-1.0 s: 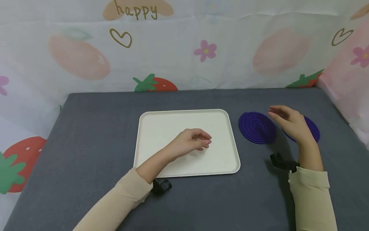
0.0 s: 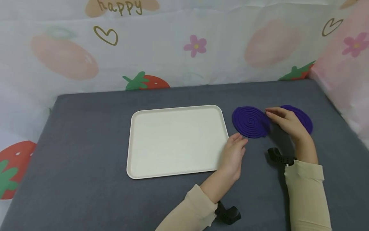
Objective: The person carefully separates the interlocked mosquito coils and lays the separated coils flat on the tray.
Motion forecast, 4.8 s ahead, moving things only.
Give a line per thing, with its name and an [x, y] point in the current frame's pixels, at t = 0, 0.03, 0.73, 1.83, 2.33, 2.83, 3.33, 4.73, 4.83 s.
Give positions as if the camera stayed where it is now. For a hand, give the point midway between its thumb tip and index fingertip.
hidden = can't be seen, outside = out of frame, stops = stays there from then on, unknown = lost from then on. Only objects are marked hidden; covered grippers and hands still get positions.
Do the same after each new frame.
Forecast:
purple spiral mosquito coil: [251, 122] [251, 122] [251, 122] [251, 125] [245, 126] [233, 123] [201, 128] [185, 132] [185, 132]
purple spiral mosquito coil: [251, 122] [251, 122] [251, 122] [251, 125] [245, 126] [233, 123] [201, 128] [185, 132] [185, 132]
left hand: [238, 135] [238, 134] [237, 135] [240, 131] [235, 129] [222, 125] [192, 130] [177, 134] [177, 134]
right hand: [259, 111] [259, 111] [259, 110] [254, 117] [247, 119] [234, 120] [204, 126] [185, 131] [185, 131]

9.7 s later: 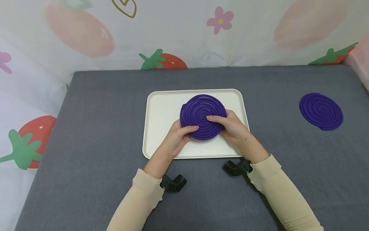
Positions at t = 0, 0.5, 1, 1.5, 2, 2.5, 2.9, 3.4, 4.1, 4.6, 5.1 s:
purple spiral mosquito coil: [203, 117] [202, 118] [203, 116] [203, 116] [203, 115] [201, 113] [199, 111] stops
purple spiral mosquito coil: [203, 117] [202, 118] [203, 116] [203, 116] [203, 115] [201, 113] [199, 111] stops
right hand: [204, 115] [203, 116] [204, 115] [203, 115] [203, 114] [210, 106] [211, 104] [212, 106] [210, 107] stops

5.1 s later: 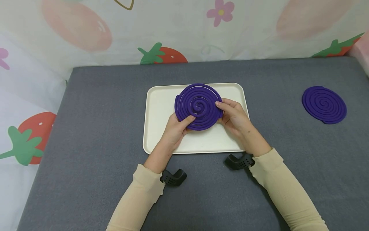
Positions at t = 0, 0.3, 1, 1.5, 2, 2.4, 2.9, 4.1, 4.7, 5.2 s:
left hand: [192, 112] [192, 112] [193, 113] [192, 114] [194, 114] [192, 113] [193, 114] [195, 118] [197, 120] [193, 117]

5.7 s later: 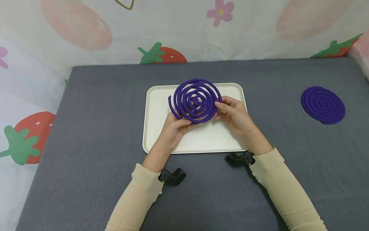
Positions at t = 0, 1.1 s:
purple spiral mosquito coil: [192, 103] [172, 99]
purple spiral mosquito coil: [198, 99] [206, 97]
left hand: [189, 114] [171, 107]

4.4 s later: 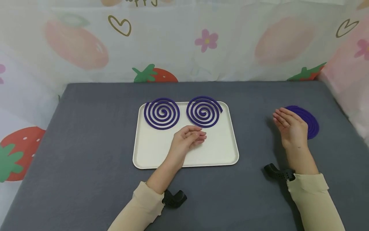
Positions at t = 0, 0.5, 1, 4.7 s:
interlocked purple mosquito coil pair: [303, 121] [303, 121] [303, 121] [250, 127]
left hand: [197, 130] [243, 134] [268, 125] [238, 127]
right hand: [271, 110] [305, 114] [321, 120] [254, 121]

